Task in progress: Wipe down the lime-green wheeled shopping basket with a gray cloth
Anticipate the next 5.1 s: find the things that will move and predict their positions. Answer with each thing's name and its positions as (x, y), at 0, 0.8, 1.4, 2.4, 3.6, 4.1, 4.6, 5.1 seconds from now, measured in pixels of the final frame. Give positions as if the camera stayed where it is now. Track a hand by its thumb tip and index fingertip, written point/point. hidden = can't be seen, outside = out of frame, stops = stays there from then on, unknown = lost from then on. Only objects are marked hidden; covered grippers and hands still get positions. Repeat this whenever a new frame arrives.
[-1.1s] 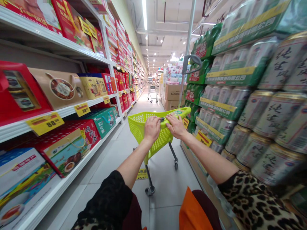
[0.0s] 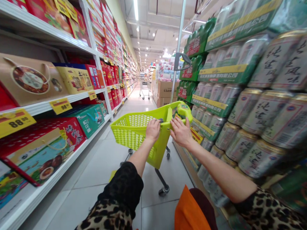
lime-green wheeled shopping basket: (149, 134) (154, 135) (153, 133) (154, 133) (155, 133) (151, 131) stops
gray cloth: (160, 121) (154, 126) (133, 128) (139, 128) (165, 126) (169, 119) (172, 114) (165, 123)
left hand: (159, 124)/(161, 122) (154, 130)/(156, 127) (133, 131)/(135, 129) (147, 132)/(149, 129) (162, 127)/(166, 123) (162, 115)/(168, 114) (162, 118)/(163, 117) (156, 125)/(155, 120)
right hand: (170, 130)/(168, 122) (176, 132)/(176, 122) (162, 136)/(162, 125) (165, 137)/(164, 126) (175, 131)/(174, 119) (166, 121)/(171, 110) (176, 115)/(172, 113) (169, 124)/(163, 116)

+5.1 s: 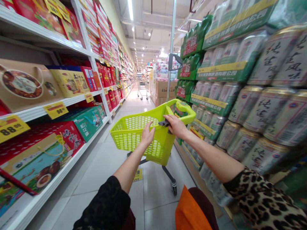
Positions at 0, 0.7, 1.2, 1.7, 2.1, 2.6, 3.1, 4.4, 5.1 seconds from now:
gray cloth: (165, 123) (162, 126) (169, 122) (163, 125) (176, 117) (172, 123) (176, 121) (156, 128) (158, 128)
left hand: (155, 126)/(154, 121) (162, 122)/(166, 119) (162, 121)/(167, 122) (152, 139)/(149, 126) (152, 140)/(149, 127) (150, 141)/(149, 127) (152, 141)/(150, 127) (145, 144)/(143, 131) (139, 144)/(140, 133)
right hand: (169, 125)/(163, 116) (163, 133)/(161, 119) (175, 124)/(168, 116) (165, 128)/(161, 121) (175, 120)/(174, 114) (173, 123)/(170, 120) (176, 120)/(174, 115) (158, 130)/(154, 124) (160, 130)/(156, 126)

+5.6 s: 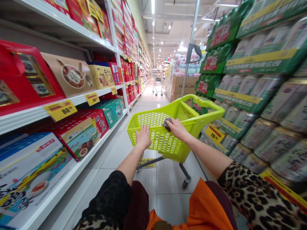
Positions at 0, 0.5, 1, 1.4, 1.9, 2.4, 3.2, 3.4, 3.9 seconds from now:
lime-green wheeled shopping basket: (169, 131) (164, 129) (162, 132) (159, 132) stops
gray cloth: (167, 124) (137, 129) (143, 130) (183, 116) (162, 127) (150, 140) (134, 145) (122, 136) (131, 145)
left hand: (148, 139)/(148, 126) (129, 145)/(127, 130) (126, 148)/(126, 133) (131, 141)/(129, 127) (153, 130)/(149, 123) (147, 138)/(150, 136) (134, 146)/(137, 145) (126, 150)/(127, 144) (125, 157)/(119, 147)
right hand: (170, 126)/(166, 121) (140, 131)/(135, 125) (145, 130)/(142, 125) (185, 113)/(181, 109) (165, 127)/(159, 121) (150, 148)/(146, 138) (137, 149)/(130, 145) (127, 141)/(118, 139) (132, 149)/(128, 147)

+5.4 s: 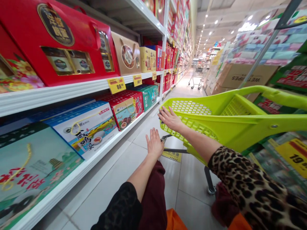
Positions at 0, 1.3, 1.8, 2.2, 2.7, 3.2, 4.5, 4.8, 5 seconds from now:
gray cloth: (162, 114) (168, 118) (172, 114) (174, 131) (179, 123) (189, 116) (198, 142) (206, 127) (204, 139)
left hand: (161, 142)/(157, 130) (167, 136)/(163, 125) (171, 137)/(166, 127) (171, 139)/(168, 128) (179, 140)/(176, 128) (184, 142)/(180, 130) (193, 153)/(189, 139) (202, 153)/(198, 139) (201, 155)/(197, 140)
right hand: (164, 120)/(158, 115) (168, 121)/(163, 117) (173, 120)/(167, 114) (174, 136)/(171, 133) (180, 128)/(175, 122) (191, 124)/(185, 117) (200, 148)/(193, 143) (209, 133)/(201, 127) (207, 147)/(199, 142)

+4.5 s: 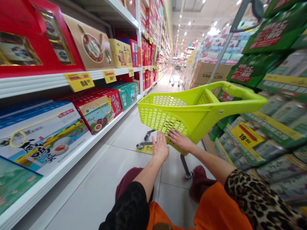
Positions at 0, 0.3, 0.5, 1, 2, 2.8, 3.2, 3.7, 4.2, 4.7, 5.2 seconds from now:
gray cloth: (171, 135) (176, 120) (176, 131) (194, 112) (194, 119) (180, 117) (176, 134) (169, 127) (162, 115) (154, 117) (154, 126)
left hand: (167, 146)/(163, 133) (174, 145)/(171, 132) (173, 147)/(170, 134) (182, 146)/(178, 133) (184, 143)/(180, 130) (173, 142)/(169, 129) unknown
right hand: (173, 140)/(167, 137) (179, 125)/(172, 120) (179, 139)/(172, 135) (197, 119)/(189, 112) (196, 125)/(189, 118) (182, 122)/(175, 116) (177, 139)/(170, 135) (171, 134)/(166, 130) (163, 119)/(157, 114) (155, 123)/(150, 119) (154, 131)/(150, 128)

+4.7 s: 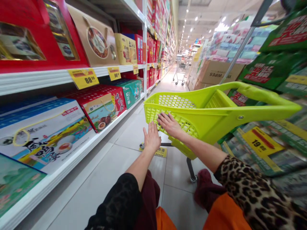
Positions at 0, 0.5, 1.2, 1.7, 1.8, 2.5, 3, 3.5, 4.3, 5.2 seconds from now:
lime-green wheeled shopping basket: (194, 119) (194, 119) (194, 119) (194, 119) (194, 119) (193, 120) (196, 118) (196, 118) (190, 116) (188, 110)
gray cloth: (162, 119) (160, 128) (150, 124) (148, 114) (151, 119) (209, 106) (220, 105) (205, 111) (204, 115) (203, 122)
left hand: (159, 137)/(155, 125) (155, 135)/(151, 124) (147, 137)/(143, 127) (146, 129)/(141, 117) (145, 126)/(141, 115) (168, 116)/(172, 107) (183, 128)/(182, 113) (180, 132)/(178, 121) (188, 145)/(189, 126) (178, 135)/(181, 121)
right hand: (162, 126)/(156, 121) (160, 134)/(156, 130) (150, 131)/(147, 128) (146, 119)/(143, 116) (149, 125)/(146, 122) (213, 109)/(208, 103) (221, 109)/(213, 104) (207, 114)/(201, 109) (208, 121)/(199, 114) (204, 127)/(197, 124)

